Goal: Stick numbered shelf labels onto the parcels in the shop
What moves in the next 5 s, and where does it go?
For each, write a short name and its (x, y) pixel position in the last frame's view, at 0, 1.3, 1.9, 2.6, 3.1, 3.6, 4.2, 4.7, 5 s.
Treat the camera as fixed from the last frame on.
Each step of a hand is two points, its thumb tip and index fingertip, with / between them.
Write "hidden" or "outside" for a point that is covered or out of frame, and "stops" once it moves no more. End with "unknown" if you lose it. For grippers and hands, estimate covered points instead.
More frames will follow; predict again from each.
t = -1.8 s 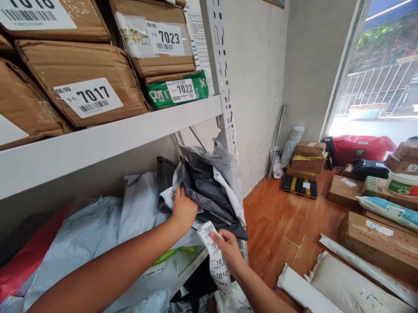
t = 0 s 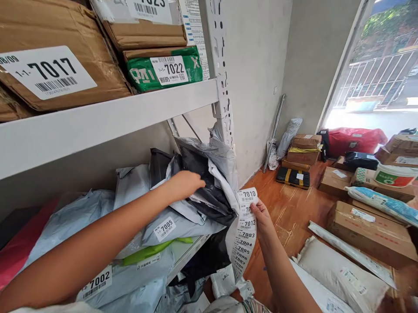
strip of numbered labels: (244, 239) (218, 224) (208, 220) (210, 216) (210, 219) (203, 221) (203, 223) (206, 238) (207, 242)
number label 7009: hidden (187, 190) (184, 192) (188, 197) (185, 193) (180, 190) (178, 190) (181, 191) (185, 191)
number label 7010: (248, 196) hidden hidden hidden hidden hidden hidden (188, 212) (192, 209)
dark gray mailer bag: (199, 187) (196, 184) (190, 181) (189, 184) (187, 185) (175, 184) stops
left hand: (194, 193)/(205, 189) (179, 198)/(183, 190) (183, 191)/(183, 189) (184, 198)/(186, 199) (177, 199)/(171, 191) (176, 200)/(173, 200) (176, 200)/(174, 201) (175, 200)/(174, 202) (175, 202)/(174, 204)
right hand: (247, 204)/(245, 203) (210, 203)/(207, 193) (192, 198)/(189, 189) (193, 204)/(184, 189) (190, 200)/(190, 193) (182, 199)/(177, 198) (179, 197)/(176, 199) (184, 192)/(183, 195) (189, 189)/(188, 193)

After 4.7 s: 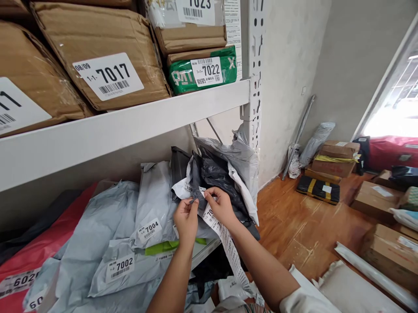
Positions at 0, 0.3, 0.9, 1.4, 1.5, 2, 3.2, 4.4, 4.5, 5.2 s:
strip of numbered labels: (227, 243) (227, 248) (226, 245) (235, 242) (238, 243) hidden hidden (236, 225) (237, 232) (228, 234)
number label 7009: (202, 191) (206, 192) (207, 192) (225, 187) (219, 196) (220, 222) hidden (212, 218) (210, 213) (208, 208)
number label 7010: (209, 214) (212, 211) (214, 216) (229, 210) (227, 216) hidden hidden hidden hidden (221, 226)
number label 7011: hidden hidden (219, 229) (231, 224) hidden hidden hidden hidden hidden hidden
number label 7012: hidden hidden (222, 239) (234, 233) hidden hidden hidden hidden hidden hidden
dark gray mailer bag: (197, 184) (198, 186) (199, 186) (202, 190) (202, 190) hidden hidden (217, 180) stops
white padded mailer: hidden hidden hidden hidden hidden (205, 207) (214, 191) (213, 197) (215, 197) (207, 205)
right hand: (206, 193)/(204, 195) (211, 190)/(209, 194) (208, 194)/(207, 196) (226, 189)/(224, 190) (224, 198)/(223, 198) (226, 231)/(226, 226) unknown

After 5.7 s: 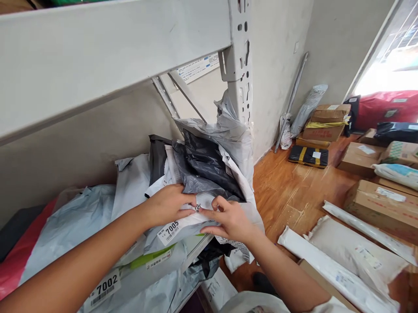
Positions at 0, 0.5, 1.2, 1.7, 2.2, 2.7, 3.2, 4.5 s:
strip of numbered labels: (236, 252) (237, 242) (230, 235) (230, 231) (231, 233) (233, 237) (236, 243) (243, 241)
number label 7010: (220, 228) (228, 224) (219, 220) (219, 215) hidden hidden hidden (230, 224)
dark gray mailer bag: (196, 181) (195, 183) (189, 185) (189, 186) (189, 188) (186, 185) (187, 189) (199, 177)
left hand: (192, 211)/(194, 207) (187, 197)/(183, 191) (174, 188)/(195, 182) (177, 187)/(192, 185) (176, 187)/(190, 185) (177, 189)/(188, 186) (173, 193)/(185, 188) (197, 201)/(204, 202)
right hand: (204, 232)/(201, 208) (219, 201)/(216, 193) (200, 186)/(195, 178) (195, 184)/(190, 181) (194, 183)/(188, 183) (196, 185)/(190, 186) (203, 188)/(198, 189) (206, 200)/(200, 200)

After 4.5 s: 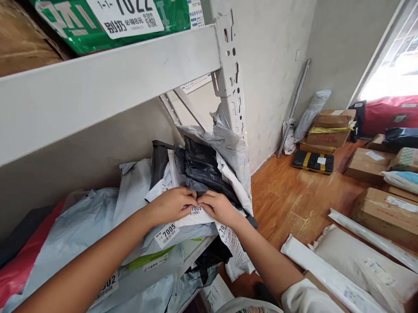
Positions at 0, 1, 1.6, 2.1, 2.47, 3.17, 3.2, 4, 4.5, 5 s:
strip of numbered labels: (234, 246) (244, 259) (242, 269) (212, 262) (207, 260) (206, 256) (207, 257) (231, 258) (216, 236) (233, 246)
number label 7010: (222, 230) (239, 241) (242, 243) (190, 215) (188, 218) (188, 213) (189, 213) hidden hidden hidden
number label 7011: hidden hidden (243, 261) (196, 232) (192, 234) (192, 234) (193, 232) (205, 203) (201, 198) (210, 198)
number label 7012: hidden hidden (242, 265) (203, 244) (198, 245) (199, 246) (200, 246) (210, 218) (204, 212) (221, 223)
dark gray mailer bag: (195, 183) (202, 192) (202, 192) (181, 188) (173, 176) (173, 176) (173, 176) (173, 176) (173, 176) hidden
white padded mailer: (193, 216) (193, 216) (206, 224) hidden hidden hidden hidden hidden hidden hidden
left hand: (192, 206)/(199, 207) (242, 250)/(234, 224) (196, 207)/(200, 194) (184, 207)/(190, 212) (191, 212)/(189, 216) (190, 208)/(188, 207) (190, 208)/(188, 208) (188, 212)/(191, 219) (201, 193)/(196, 196) (208, 193)/(205, 190)
right hand: (201, 205)/(195, 205) (246, 216)/(243, 200) (236, 246)/(238, 240) (189, 217)/(188, 213) (186, 221)/(188, 218) (190, 213)/(196, 219) (190, 212)/(197, 219) (210, 201)/(207, 201) (204, 198)/(205, 205) (223, 221)/(232, 230)

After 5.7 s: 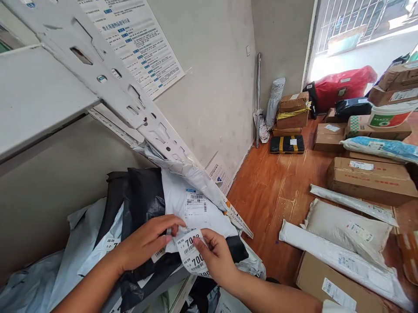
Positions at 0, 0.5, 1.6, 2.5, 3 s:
strip of numbered labels: (194, 257) (191, 258) (229, 275) outside outside
left hand: (174, 237)/(185, 232) (186, 231)/(180, 237) (152, 263)/(151, 232) outside unknown
right hand: (195, 241)/(189, 246) (190, 236)/(187, 246) (229, 254)/(235, 257) unknown

